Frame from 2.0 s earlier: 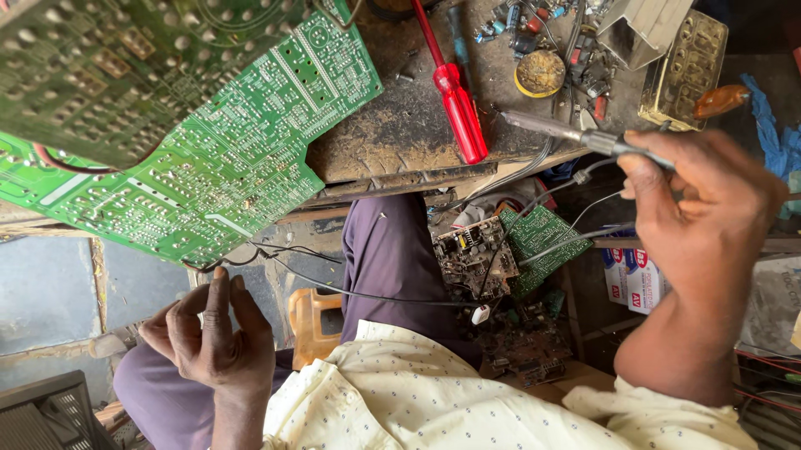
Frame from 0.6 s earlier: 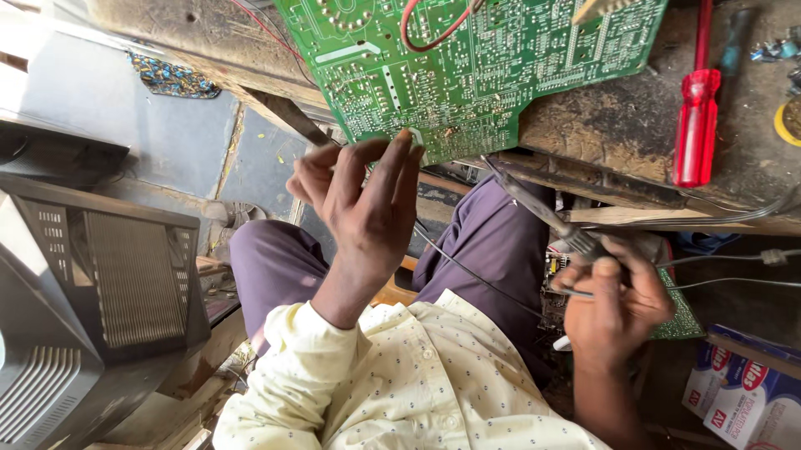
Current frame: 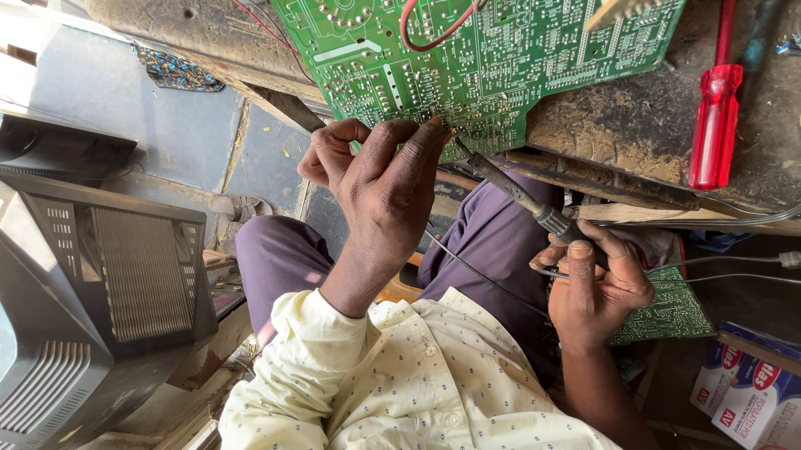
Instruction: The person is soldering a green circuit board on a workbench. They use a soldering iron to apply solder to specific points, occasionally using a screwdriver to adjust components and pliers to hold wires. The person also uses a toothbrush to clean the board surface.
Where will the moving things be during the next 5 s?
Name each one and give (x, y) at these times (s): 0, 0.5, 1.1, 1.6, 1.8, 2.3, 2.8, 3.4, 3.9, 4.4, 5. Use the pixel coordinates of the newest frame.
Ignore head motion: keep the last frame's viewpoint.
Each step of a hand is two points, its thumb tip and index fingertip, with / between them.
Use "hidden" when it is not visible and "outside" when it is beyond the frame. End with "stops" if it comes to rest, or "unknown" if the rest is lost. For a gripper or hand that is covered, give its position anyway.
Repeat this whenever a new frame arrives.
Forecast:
soldering iron: (548, 219) (543, 216) (536, 218) (536, 219) (536, 219) (536, 219) (535, 220) (537, 222) (605, 253) (676, 268) hidden
left hand: (440, 143)/(443, 120) (440, 142)/(442, 116) (443, 132)/(441, 111) (447, 131)/(438, 121) (449, 133)/(435, 126) (447, 133)/(436, 126) (452, 132)/(436, 126) (450, 137)/(436, 132) (451, 136)/(435, 131) (442, 136)/(434, 126) (407, 275)/(408, 258)
right hand: (580, 244)/(580, 227) (570, 240)/(575, 222) (559, 242)/(573, 226) (560, 244)/(576, 228) (562, 243)/(574, 225) (562, 244)/(573, 226) (563, 247)/(573, 228) (568, 253)/(577, 234) (635, 287)/(632, 275) (704, 303)/(706, 286) unknown

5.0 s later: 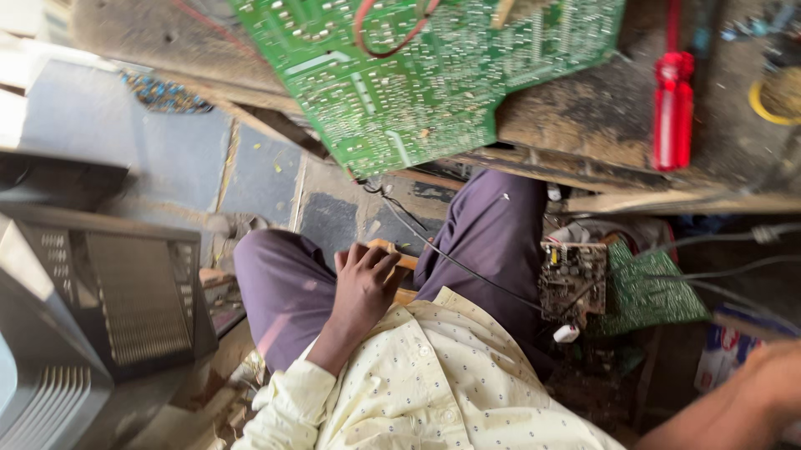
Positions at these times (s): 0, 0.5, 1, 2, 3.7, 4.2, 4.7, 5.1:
power cord with white plug: (473, 273) hidden hidden (478, 283) hidden hidden (536, 213) (536, 213)
left hand: (399, 274)/(399, 257) (382, 294)/(379, 264) (389, 264)/(384, 255) (422, 158)/(415, 141) (327, 256)/(323, 254) (348, 268)/(347, 264) (337, 268)/(330, 261) (300, 261)/(257, 247)

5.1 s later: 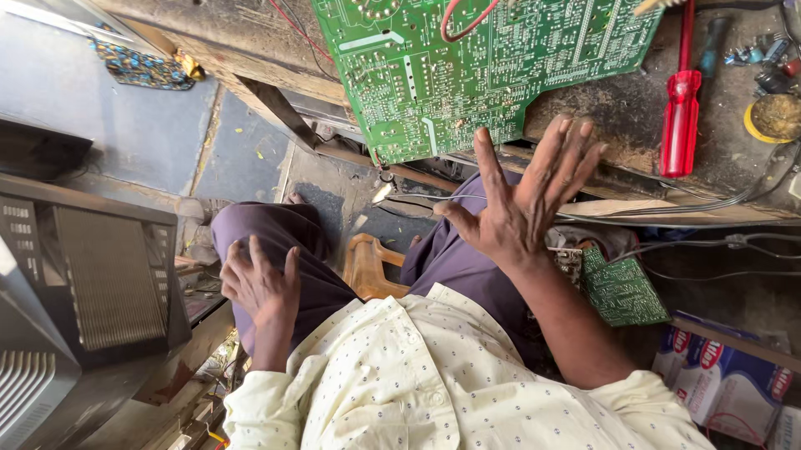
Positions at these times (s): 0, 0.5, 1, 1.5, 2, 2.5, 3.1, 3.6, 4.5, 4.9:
small blue screwdriver: (708, 60) (708, 60) (708, 60) (708, 60) (708, 60) (722, 60) (575, 180) (537, 169) stops
left hand: (297, 251)/(251, 235) (304, 245)/(256, 230) (306, 247)/(257, 229) (305, 245)/(256, 228) (304, 248)/(254, 232) (307, 246)/(258, 229) stops
right hand: (445, 210)/(483, 135) (431, 199)/(474, 125) (421, 191)/(471, 124) (425, 180)/(467, 114) (726, 104)/(736, 96) (737, 101)/(730, 104) (544, 152)/(561, 140) (497, 152)/(519, 142) (496, 148)/(519, 137) (493, 148)/(514, 136)

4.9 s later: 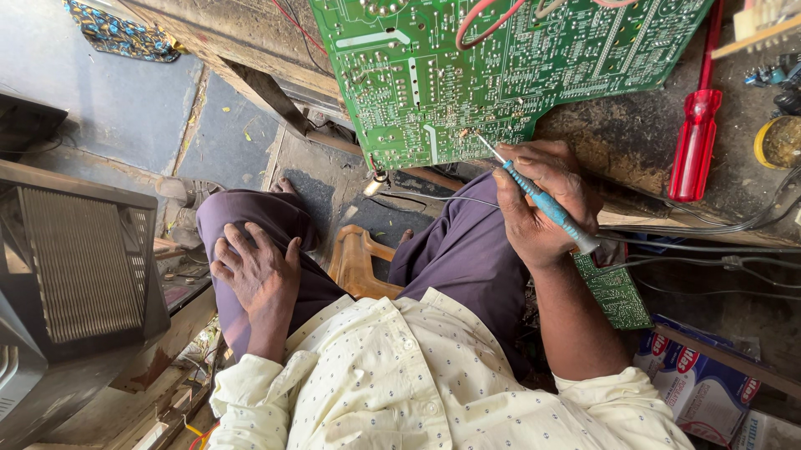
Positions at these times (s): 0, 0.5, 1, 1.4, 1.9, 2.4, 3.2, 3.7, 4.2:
small blue screwdriver: (543, 200) (542, 199) (539, 201) (537, 200) (537, 215) (554, 231) (573, 227) (572, 184) (566, 181)
left hand: (296, 243)/(246, 224) (296, 242)/(246, 225) (297, 242)/(246, 225) (298, 242)/(246, 224) (297, 241)/(247, 223) (306, 235)/(275, 215) (377, 253)/(367, 251) (248, 232)/(206, 227) (259, 228)/(226, 222)
right hand: (498, 171)/(522, 162) (499, 170)/(522, 162) (493, 168)/(520, 163) (488, 169)/(519, 167) (495, 186)/(526, 186) (502, 211)/(527, 205) (521, 226)/(529, 219) (516, 161)/(549, 155) (508, 161)/(540, 152)

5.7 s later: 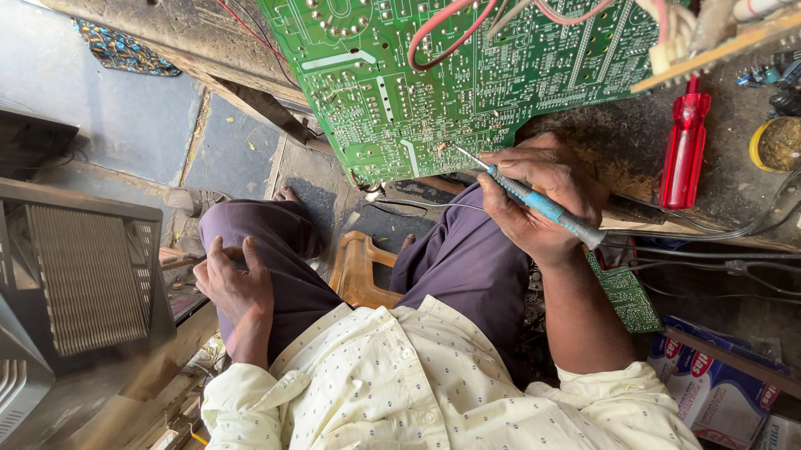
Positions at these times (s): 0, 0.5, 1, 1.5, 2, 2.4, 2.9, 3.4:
small blue screwdriver: (533, 199) (534, 198) (536, 199) (538, 200) (539, 201) (537, 200) (537, 200) (578, 206)
left hand: (250, 242)/(220, 237) (250, 241)/(221, 237) (251, 240)/(222, 236) (361, 241)/(337, 228) (437, 188)/(440, 152) (419, 195)/(444, 153) (418, 192)/(445, 151) (412, 220)/(403, 236)
right hand: (480, 179)/(511, 170) (479, 175)/(510, 169) (481, 174)/(511, 168) (483, 178)/(511, 168) (485, 181)/(514, 172) (484, 179)/(516, 174) (485, 178)/(517, 173) (539, 188)/(564, 174)

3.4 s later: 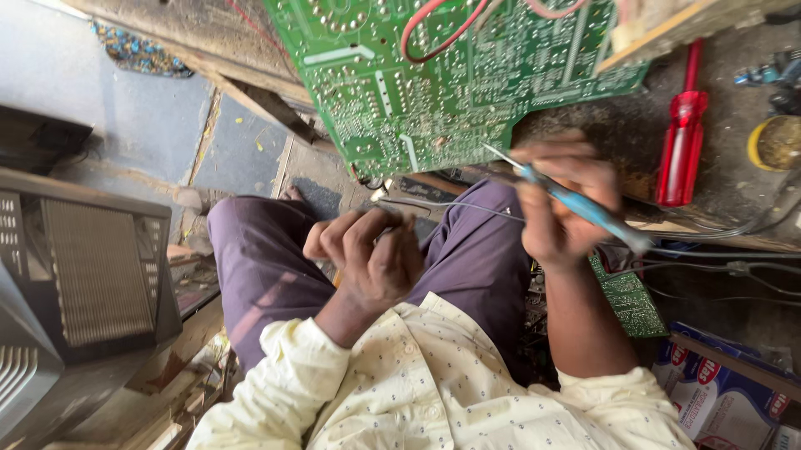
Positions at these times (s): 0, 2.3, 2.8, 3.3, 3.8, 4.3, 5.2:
small blue screwdriver: (569, 199) (681, 109) stops
power cord with white plug: (507, 215) (507, 215) (507, 215) (579, 269) (553, 314) (462, 274) (462, 274)
left hand: (407, 212)/(396, 226) (272, 250)/(258, 245) (274, 251)/(261, 245) (271, 257)/(255, 255) (279, 255)/(266, 246) (287, 252)/(227, 242) (352, 198)/(313, 165)

